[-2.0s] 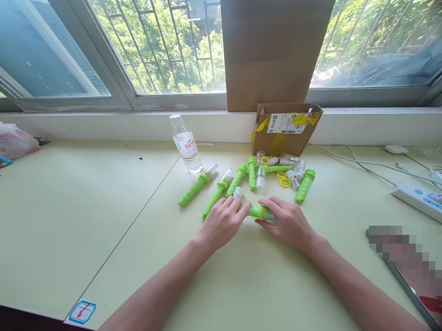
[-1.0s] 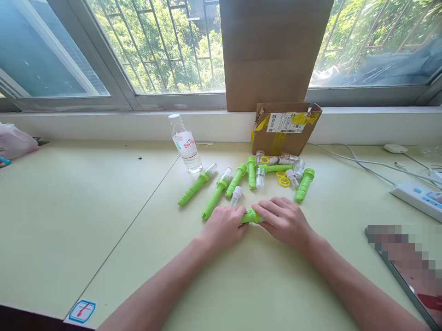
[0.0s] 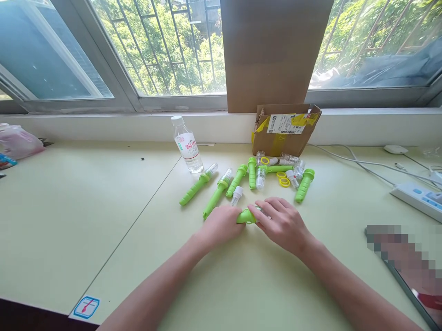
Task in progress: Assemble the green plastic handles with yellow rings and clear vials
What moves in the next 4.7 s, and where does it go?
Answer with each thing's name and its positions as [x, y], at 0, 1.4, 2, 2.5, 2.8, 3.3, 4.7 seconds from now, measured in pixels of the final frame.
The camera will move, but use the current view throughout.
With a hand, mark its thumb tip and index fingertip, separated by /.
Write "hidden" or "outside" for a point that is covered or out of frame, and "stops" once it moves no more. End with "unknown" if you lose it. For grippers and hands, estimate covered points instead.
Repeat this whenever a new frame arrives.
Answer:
green handle with clear vial: [246, 216] [258, 211] [259, 214] [257, 221] [259, 216] [259, 217] [256, 214]
left hand: [236, 222]/[235, 227] [242, 209]/[245, 212] [241, 213]/[244, 217] [250, 234]/[243, 237] [245, 223]/[247, 227] [246, 224]/[246, 227] [243, 219]/[242, 223]
right hand: [260, 215]/[251, 209] [277, 212]/[269, 211] [275, 213]/[271, 215] [271, 206]/[269, 211] [277, 208]/[273, 213] [280, 210]/[275, 213] [274, 206]/[269, 210]

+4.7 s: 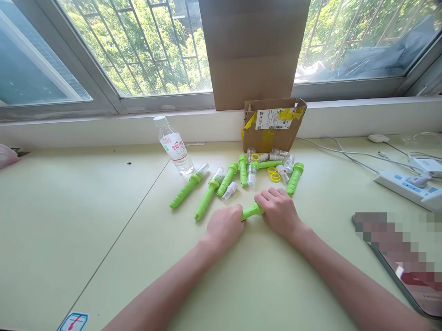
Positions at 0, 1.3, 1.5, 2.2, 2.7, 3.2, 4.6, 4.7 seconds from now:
green handle with clear vial: [249, 211] [248, 199] [241, 192] [214, 183] [215, 185] [212, 184] [207, 193] [207, 193]
green handle with clear vial: [209, 193] [209, 193] [209, 193] [200, 192] [197, 190] stops
left hand: [236, 218]/[236, 221] [241, 207]/[238, 203] [239, 201]/[233, 190] [218, 191]/[214, 185] [215, 193]/[214, 187] [207, 195]/[212, 183] [244, 203]/[238, 184] [244, 202]/[237, 184]
right hand: [266, 202]/[261, 206] [268, 194]/[263, 177] [265, 196]/[263, 176] [264, 197]/[261, 178] [263, 198]/[259, 180] [258, 205]/[249, 200] [262, 197]/[264, 188] [262, 197]/[264, 188]

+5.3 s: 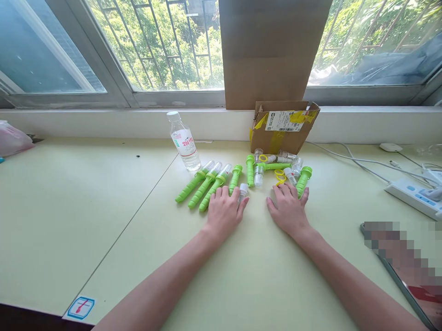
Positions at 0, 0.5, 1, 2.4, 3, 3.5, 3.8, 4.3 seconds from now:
green plastic handle: [234, 179] [231, 183] [232, 184] [232, 185] [231, 186] [247, 177] [252, 183] [258, 193]
yellow ring: [280, 184] [262, 188] [256, 190] [253, 192] [253, 194] [254, 190] [273, 188] [279, 186]
left hand: [246, 199]/[237, 194] [245, 201]/[237, 198] [242, 202]/[240, 199] [243, 204]/[240, 201] [235, 201]/[229, 195] [243, 195]/[238, 185] [247, 200]/[247, 188] [247, 201]/[244, 198]
right hand: [271, 197]/[271, 190] [262, 204]/[256, 195] [254, 215]/[248, 204] [253, 219]/[245, 205] [252, 219]/[245, 202] [259, 208]/[250, 198] [273, 196]/[265, 192] [282, 189]/[279, 182]

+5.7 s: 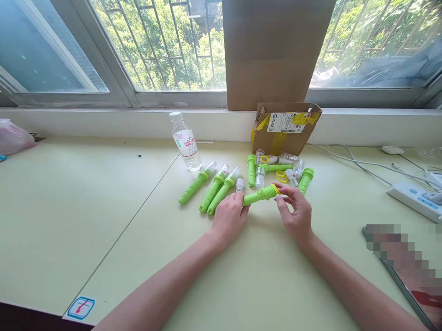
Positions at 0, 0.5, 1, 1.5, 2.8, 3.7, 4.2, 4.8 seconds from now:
left hand: [246, 203]/[244, 205] [248, 205]/[244, 207] [256, 210]/[248, 207] [255, 210]/[248, 207] [262, 208]/[258, 214] [263, 209]/[254, 210] [258, 202]/[256, 211] [257, 201]/[257, 214]
right hand: [277, 197]/[278, 193] [274, 196]/[275, 185] [271, 198]/[274, 187] [269, 199]/[276, 195] [267, 201]/[279, 194] stops

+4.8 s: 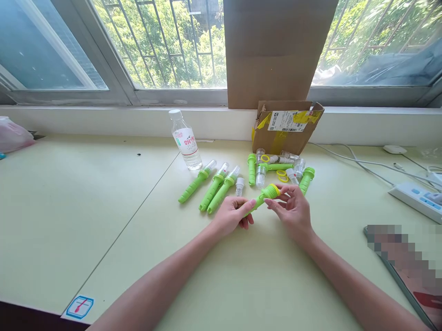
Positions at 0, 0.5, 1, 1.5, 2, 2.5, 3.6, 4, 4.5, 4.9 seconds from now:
left hand: [257, 200]/[257, 213] [263, 207]/[254, 207] [260, 203]/[256, 209] [261, 206]/[254, 209] [261, 206]/[253, 211] [257, 202]/[253, 212] [262, 208]/[252, 206] [260, 206]/[253, 208] [259, 205]/[254, 211] [262, 208]/[252, 208]

